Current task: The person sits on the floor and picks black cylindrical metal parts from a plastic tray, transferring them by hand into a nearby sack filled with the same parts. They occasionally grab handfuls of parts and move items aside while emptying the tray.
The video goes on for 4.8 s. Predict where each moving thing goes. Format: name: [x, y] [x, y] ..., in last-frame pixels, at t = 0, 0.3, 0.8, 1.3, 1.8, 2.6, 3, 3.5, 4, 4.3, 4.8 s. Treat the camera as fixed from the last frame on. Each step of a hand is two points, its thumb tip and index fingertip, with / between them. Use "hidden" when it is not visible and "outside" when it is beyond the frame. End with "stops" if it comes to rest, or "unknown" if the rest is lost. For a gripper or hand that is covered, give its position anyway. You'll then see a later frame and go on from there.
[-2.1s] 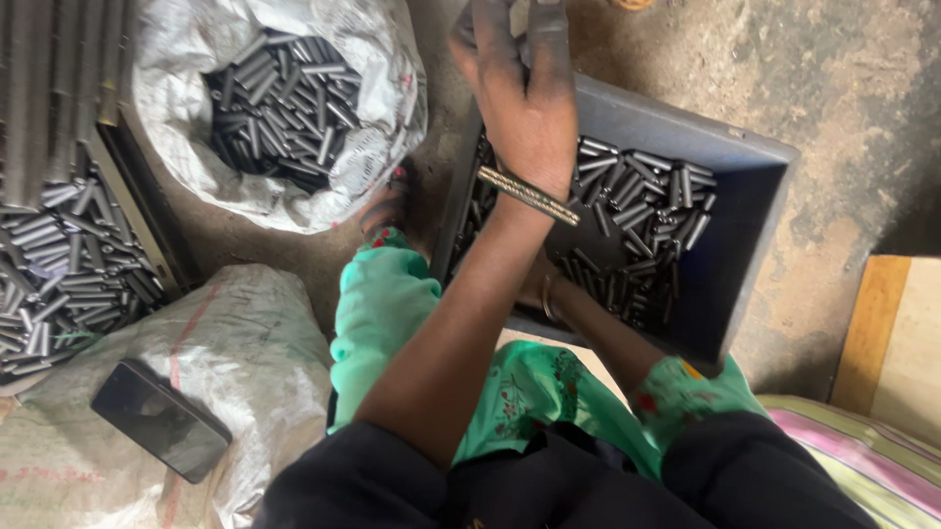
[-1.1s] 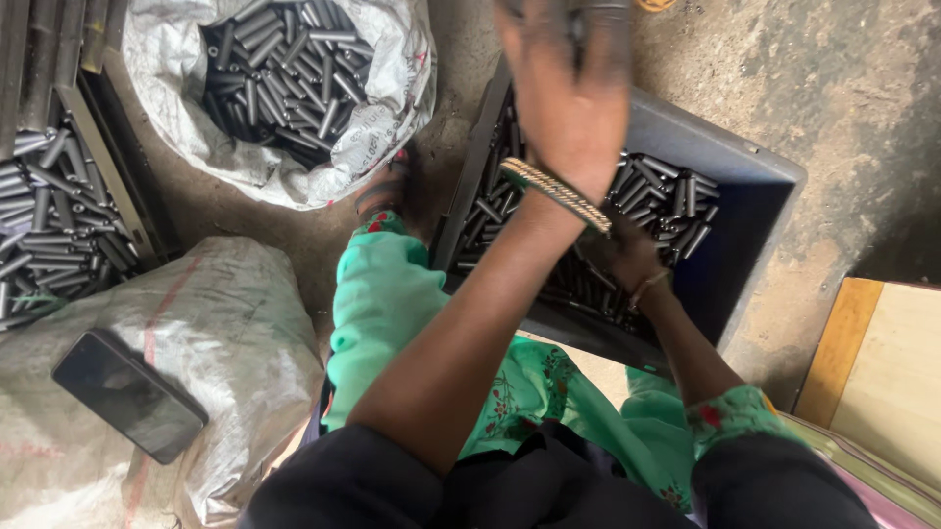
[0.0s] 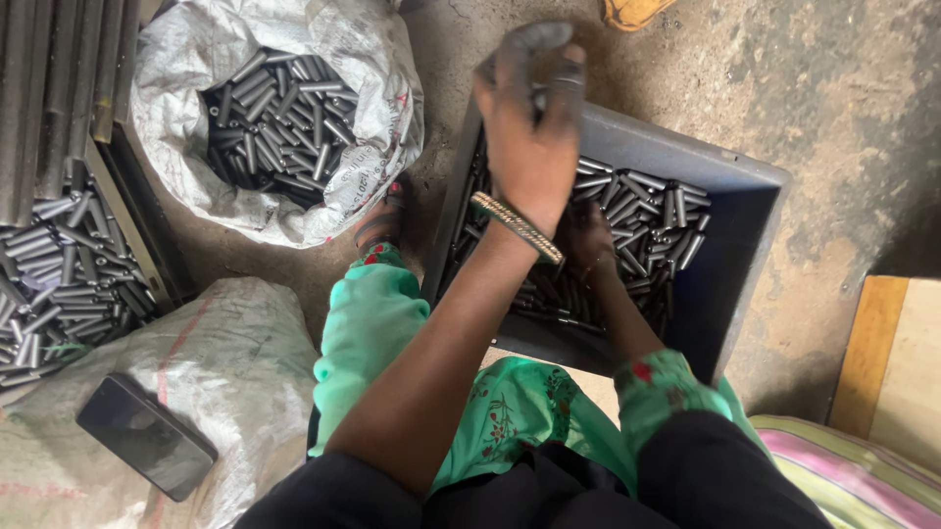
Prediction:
handful of dark metal tubes: [540, 97] [618, 245] [615, 210] [468, 83] [386, 15] hidden hidden hidden hidden hidden hidden
handful of dark metal tubes: hidden hidden hidden hidden hidden hidden hidden hidden [622, 243] [618, 248] [640, 215]
left hand: [571, 68]/[565, 35] [640, 124]/[617, 102] [590, 122]/[626, 164] outside outside [532, 275]/[546, 223] [482, 284]/[495, 237] [491, 279]/[506, 256] [510, 222]/[508, 214] [563, 187]/[551, 169] [644, 202]/[632, 185]
right hand: [562, 222]/[578, 199] [659, 235]/[641, 204] [682, 188]/[691, 174] [551, 254]/[570, 233] [562, 178]/[572, 161] [508, 292]/[505, 254] [507, 294]/[507, 268] [546, 258]/[563, 251] [666, 226]/[633, 207] [691, 235]/[642, 216] [666, 210]/[628, 187]

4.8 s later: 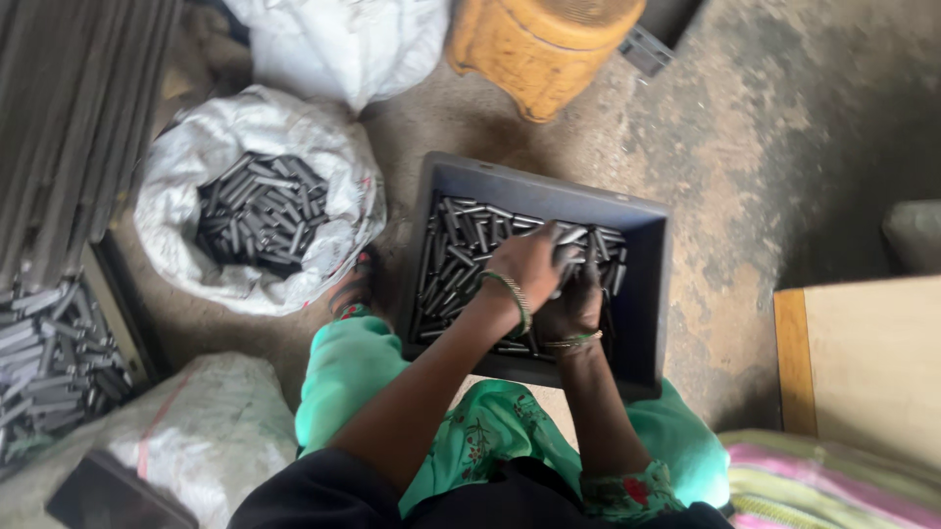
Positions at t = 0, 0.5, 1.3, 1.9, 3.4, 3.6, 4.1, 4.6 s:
handful of dark metal tubes: [570, 253] [486, 144] [477, 198] [472, 201] [495, 179] [503, 184] [491, 175] [310, 124]
handful of dark metal tubes: hidden hidden hidden hidden hidden [529, 317] [558, 268] [460, 192]
left hand: [569, 240]/[559, 229] [482, 143]/[471, 128] [503, 179]/[502, 180] [494, 187]/[496, 191] [515, 169]/[520, 170] [523, 180]/[529, 183] [508, 168]/[515, 165] [311, 102]/[316, 96]
right hand: [591, 248]/[558, 233] [456, 187]/[451, 172] [564, 248]/[611, 235] [537, 283]/[574, 253] [495, 295]/[498, 286] [522, 280]/[514, 272] [613, 240]/[552, 215] [498, 151]/[435, 152]

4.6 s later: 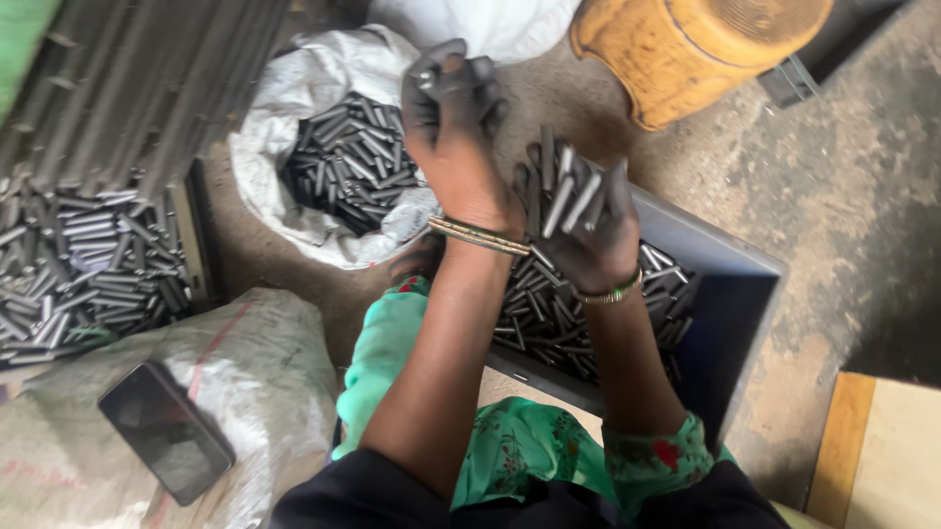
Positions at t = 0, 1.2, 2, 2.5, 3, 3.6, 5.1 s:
handful of dark metal tubes: [448, 88] [562, 208] [571, 205] [583, 184] [585, 198] hidden [576, 157]
left hand: [458, 65]/[463, 59] [573, 132]/[574, 146] [585, 136]/[579, 143] [594, 129]/[591, 131] [609, 165]/[604, 142] [658, 212]/[673, 156] [613, 130]/[606, 132]
right hand: [626, 162]/[555, 144] [533, 318]/[561, 288] [537, 304]/[559, 287] [599, 276]/[600, 271] [676, 289]/[634, 254] [633, 189]/[572, 156] [574, 358]/[580, 308]

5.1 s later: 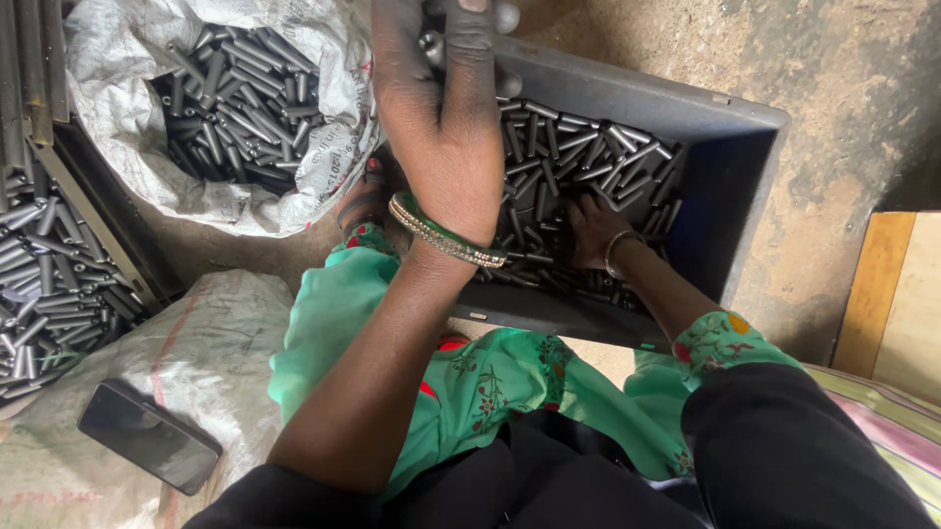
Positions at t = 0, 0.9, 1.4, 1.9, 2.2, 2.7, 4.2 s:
handful of dark metal tubes: [438, 50] [445, 25] [381, 1] [217, 23] [329, 12] [378, 64] [407, 55]
right hand: [570, 262]/[569, 207] [587, 189]/[576, 189] [660, 148]/[574, 128] [448, 12]/outside [555, 194]/[582, 172] [507, 207]/[586, 176] [542, 250]/[552, 231]

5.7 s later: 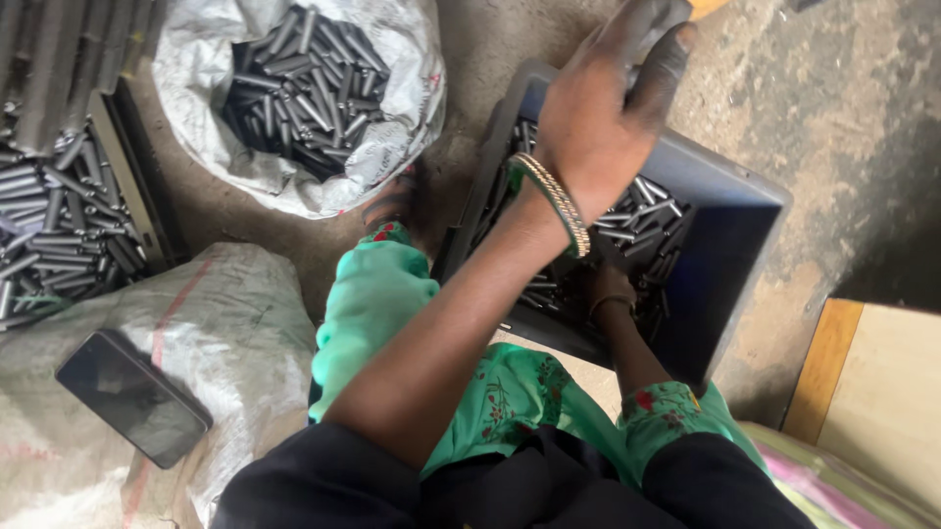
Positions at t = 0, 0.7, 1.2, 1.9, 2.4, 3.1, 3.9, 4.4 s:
handful of dark metal tubes: [641, 59] hidden hidden hidden [663, 62] hidden hidden hidden
handful of dark metal tubes: hidden hidden hidden hidden hidden [681, 217] outside [468, 33]
left hand: [684, 47]/[672, 22] outside [602, 16]/[584, 53] [618, 38]/[587, 68] [685, 72]/[677, 41] [694, 162]/[676, 154] outside outside
right hand: [581, 264]/[595, 260] [570, 135]/[570, 116] [546, 289]/[523, 266] [523, 272]/[519, 253] [620, 232]/[602, 216] [802, 234]/[704, 180] outside [618, 208]/[628, 196]

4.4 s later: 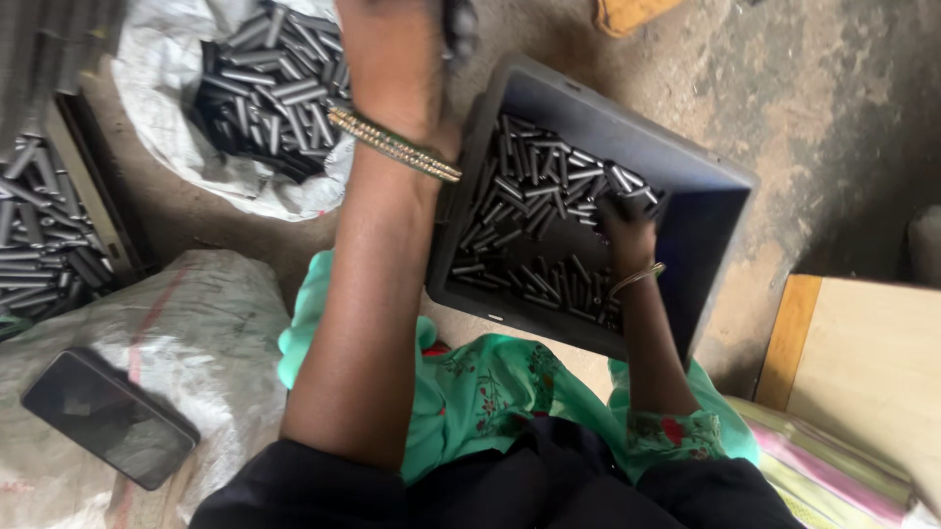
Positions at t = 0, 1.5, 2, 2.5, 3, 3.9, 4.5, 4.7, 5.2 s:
handful of dark metal tubes: [448, 26] [564, 75] [641, 199] [546, 36] hidden hidden hidden hidden hidden
handful of dark metal tubes: hidden hidden hidden hidden hidden hidden [636, 219] [657, 185] [592, 151]
left hand: outside [602, 63]/[602, 56] [679, 188]/[656, 148] [605, 31]/outside [572, 25]/outside [605, 103]/[603, 71] [647, 151]/[628, 139] [645, 132]/[627, 145] [582, 73]/[590, 96]
right hand: [595, 198]/[604, 186] [625, 223]/[606, 205] [650, 193]/[608, 158] [474, 111]/[441, 84] [606, 208]/[626, 204] [521, 233]/[534, 212] [710, 209]/[662, 174] [738, 200]/[664, 155] [558, 222]/[560, 203]

